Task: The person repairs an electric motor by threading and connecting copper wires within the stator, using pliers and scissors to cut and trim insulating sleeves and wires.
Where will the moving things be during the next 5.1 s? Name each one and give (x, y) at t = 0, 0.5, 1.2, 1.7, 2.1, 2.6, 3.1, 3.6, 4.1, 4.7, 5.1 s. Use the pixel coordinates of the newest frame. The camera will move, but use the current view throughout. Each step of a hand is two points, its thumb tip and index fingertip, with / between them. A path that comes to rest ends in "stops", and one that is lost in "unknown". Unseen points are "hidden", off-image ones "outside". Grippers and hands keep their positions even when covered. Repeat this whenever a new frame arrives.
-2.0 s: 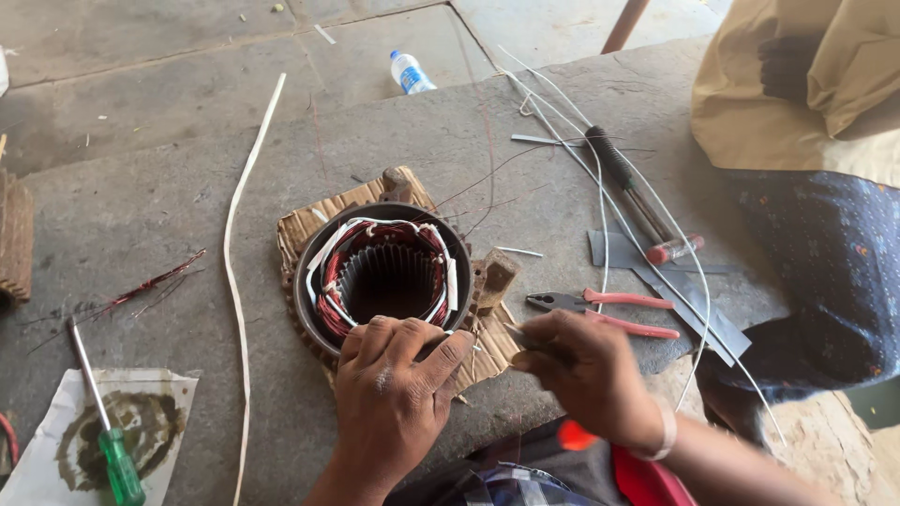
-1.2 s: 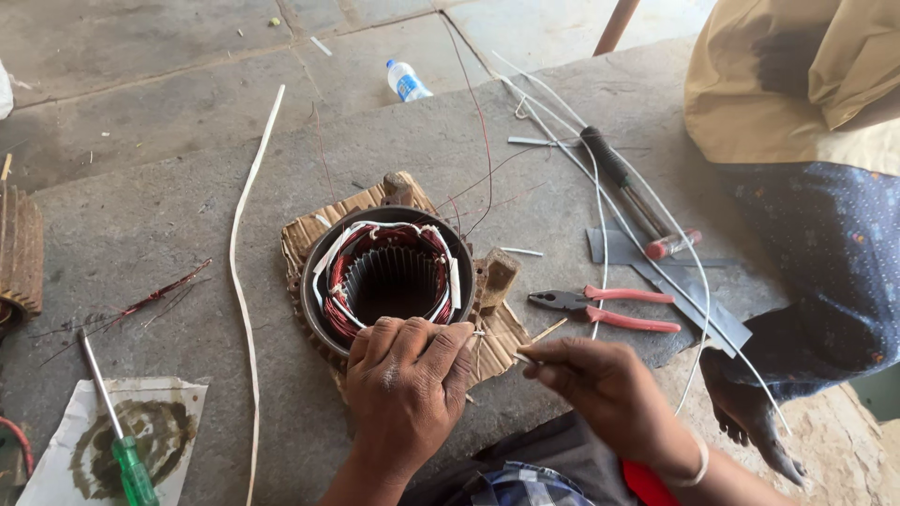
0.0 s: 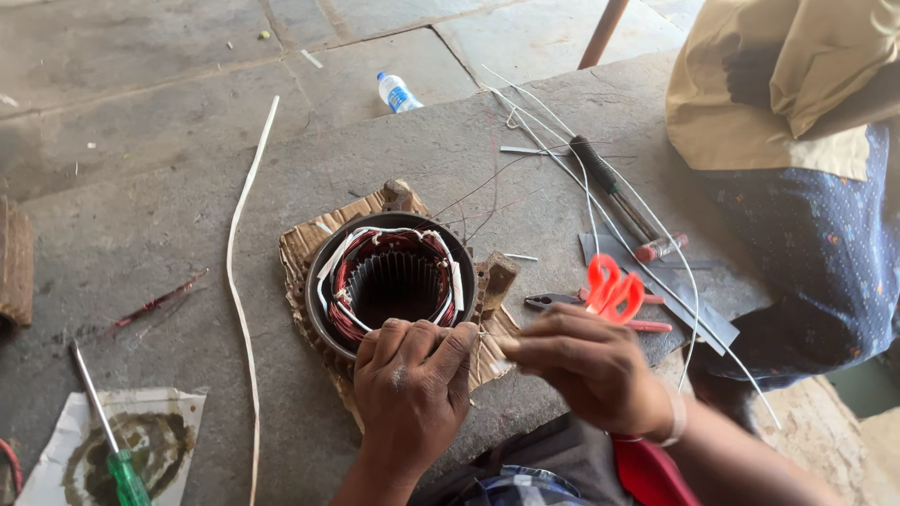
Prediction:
red-handled scissors: (591, 309) (586, 229) (680, 286) (520, 404) (538, 409) (599, 291) (571, 353) (570, 397) (517, 416) (556, 325) (588, 251)
right hand: (518, 369)/(505, 345) (521, 363)/(486, 343) (572, 333)/(553, 316) (482, 345)/(483, 312) (492, 370)/(499, 330) (487, 362)/(487, 340) (492, 371)/(499, 326) (538, 360)/(527, 326) (503, 356)/(481, 328) (561, 360)/(540, 312) (525, 361)/(494, 330)

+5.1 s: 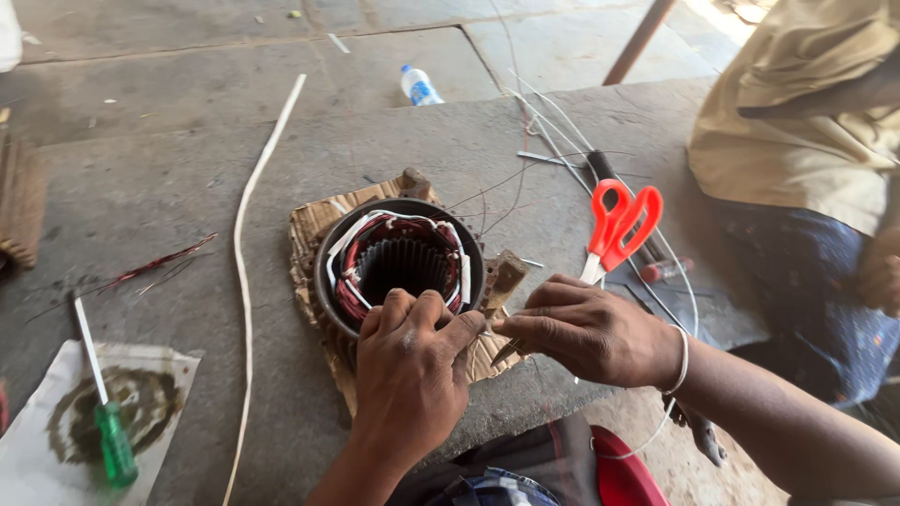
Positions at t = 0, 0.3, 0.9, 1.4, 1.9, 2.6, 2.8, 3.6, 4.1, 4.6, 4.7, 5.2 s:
red-handled scissors: (602, 253) (592, 250) (683, 278) (505, 410) (573, 350) (593, 383) (600, 387) (573, 322) (563, 295) (580, 270) (627, 279) (561, 326)
copper lead wire with white sleeve: (488, 327) (488, 331) (488, 328) (485, 328) (486, 324) (445, 345) (437, 345) (407, 310) (393, 357) (425, 382) stops
thin bare copper lead wire: hidden hidden hidden hidden hidden hidden hidden hidden hidden hidden (536, 227) (485, 256)
left hand: (476, 343)/(480, 318) (480, 341)/(482, 323) (468, 351)/(480, 320) (473, 337)/(467, 317) (477, 336)/(472, 314) (447, 334)/(440, 330) (443, 335)/(439, 331) (417, 319)/(413, 310) (389, 349)/(370, 338) (472, 459)/(468, 459) (438, 434)/(430, 426) (480, 264)/(475, 241)
right hand: (526, 355)/(500, 321) (521, 354)/(489, 337) (584, 339)/(570, 323) (485, 339)/(485, 312) (482, 354)/(499, 321) (565, 351)/(577, 325) (577, 352)/(586, 325) (505, 263)/(513, 268) (506, 247)/(513, 258) (588, 204)/(563, 181) (618, 211)/(598, 185) (508, 252)/(505, 251)

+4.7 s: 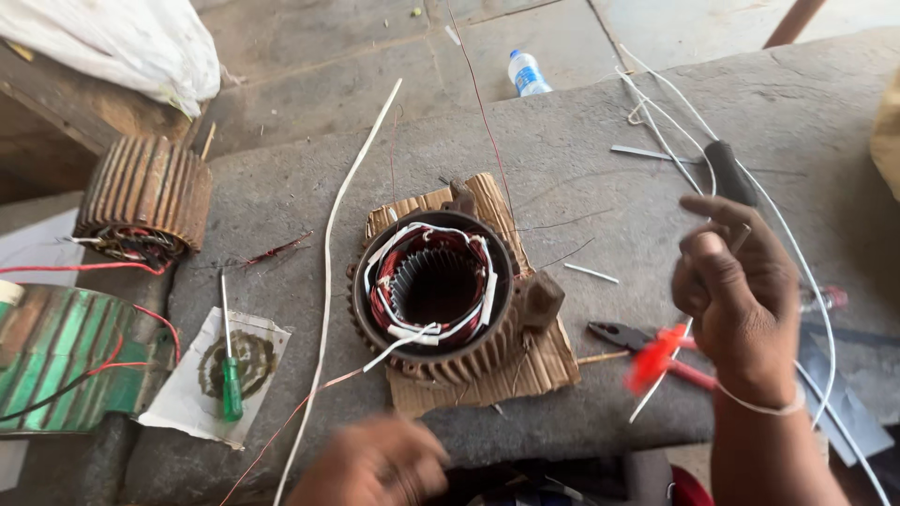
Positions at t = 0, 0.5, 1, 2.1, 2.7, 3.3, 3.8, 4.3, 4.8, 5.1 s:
red-handled scissors: (672, 335) (570, 377) (552, 407) (581, 386) (611, 370) (583, 227) (610, 266) (618, 235) (600, 200) (619, 197)
thin bare copper lead wire: (562, 259) (504, 286) (507, 279) (536, 271) (531, 269) (495, 271) (496, 291) (500, 290) (496, 275) (494, 283)
left hand: (432, 456)/(432, 445) (473, 301)/(471, 275) (492, 299)/(501, 274) (498, 285)/(500, 277) (490, 283)/(494, 276) (486, 286)/(493, 280) (482, 286)/(488, 287) stops
right hand: (667, 248)/(651, 212) (511, 289)/(515, 286) (516, 298)/(526, 300) (600, 301)/(581, 277) (566, 289)/(551, 255) (493, 299)/(467, 285) (490, 322)/(485, 308) (493, 327)/(505, 315) (489, 301)/(498, 292) (503, 325)/(509, 314)

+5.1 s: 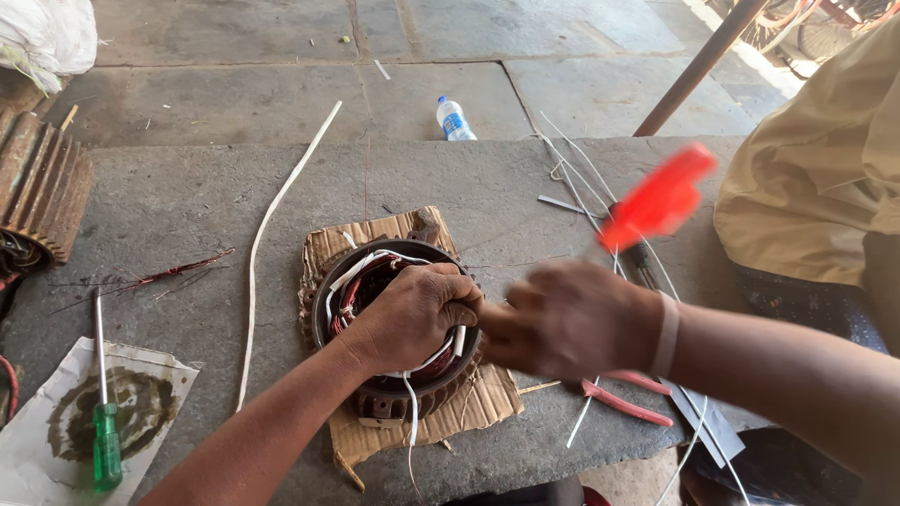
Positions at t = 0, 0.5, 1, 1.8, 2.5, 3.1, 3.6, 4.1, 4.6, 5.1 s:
red-handled scissors: (619, 232) (574, 357) (597, 394) (602, 364) (607, 338) (620, 249) (690, 312) (562, 353) (629, 286) (624, 234)
thin bare copper lead wire: (478, 309) (483, 313) (482, 323) (478, 289) (490, 304) (488, 303) (498, 300) (483, 300) (493, 302) (485, 301)
left hand: (478, 313)/(475, 314) (478, 312)/(481, 302) (476, 312)/(482, 307) (479, 300)/(483, 292) (480, 304)/(486, 298) stops
right hand: (506, 350)/(513, 338) (491, 321)/(498, 299) (545, 327)/(536, 316) (485, 320)/(479, 298) (495, 323)/(484, 294) (519, 325)/(497, 310) (549, 296)/(536, 286) (485, 315)/(490, 289) (508, 335)/(506, 311) (507, 320)/(523, 312)

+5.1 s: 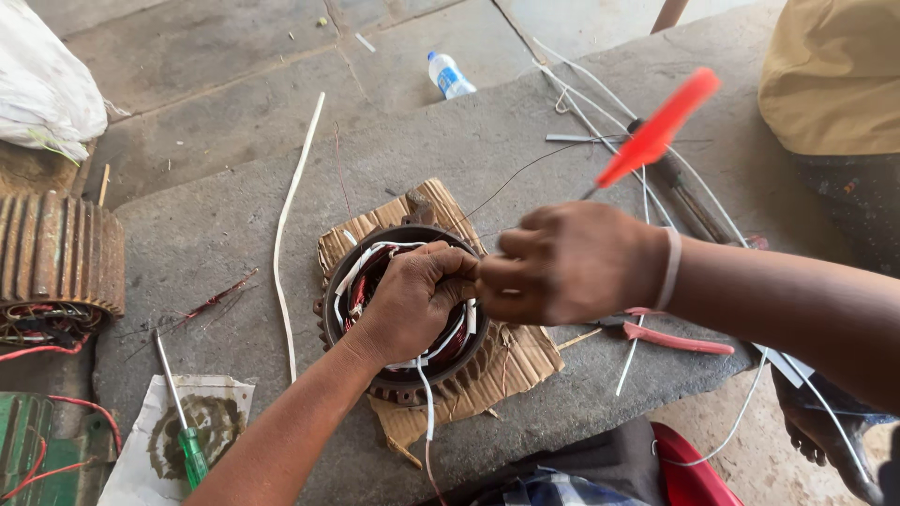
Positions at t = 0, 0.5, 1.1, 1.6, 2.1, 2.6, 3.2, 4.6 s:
red-handled scissors: (612, 176) (632, 299) (655, 278) (604, 295) (615, 281) (645, 189) (642, 173) (686, 280)
thin bare copper lead wire: (478, 278) (488, 278) (497, 288) (478, 281) (483, 270) (496, 281) (498, 287) (501, 298)
right hand: (502, 294)/(515, 284) (496, 290)/(496, 279) (525, 291)/(512, 277) (485, 292)/(473, 270) (497, 284)/(479, 262) (525, 289)/(494, 272) (540, 301)/(508, 290) (530, 302)/(517, 285)

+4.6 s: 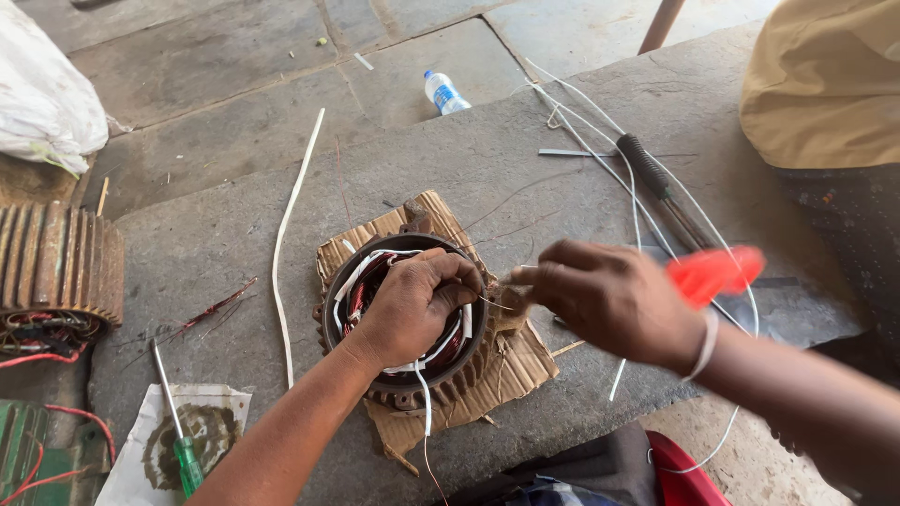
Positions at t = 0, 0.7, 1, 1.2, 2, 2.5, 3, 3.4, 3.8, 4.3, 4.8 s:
red-handled scissors: (668, 281) (587, 298) (565, 348) (573, 391) (605, 244) (581, 195) (564, 346) (589, 327) (676, 298) (677, 323) (677, 323)
thin bare copper lead wire: (494, 302) (487, 286) (484, 293) (471, 286) (480, 291) (463, 295) (471, 281) (463, 284) (486, 281) (473, 293) hidden
left hand: (474, 291)/(476, 290) (469, 288)/(467, 286) (467, 283)/(463, 285) (466, 282)/(465, 281) (466, 290)/(473, 287) (468, 295)/(471, 287) (463, 287)/(473, 280) (461, 286)/(470, 274) (465, 291)/(462, 286) (455, 306)/(456, 295) (395, 398)/(406, 362)
right hand: (521, 305)/(509, 288) (540, 296)/(527, 266) (500, 315)/(487, 273) (478, 307)/(471, 275) (499, 309)/(463, 288) (493, 295)/(459, 304) (482, 292)/(474, 268) (463, 298)/(468, 275) (574, 274)/(570, 255) (490, 302)/(474, 263) (494, 316)/(475, 260)

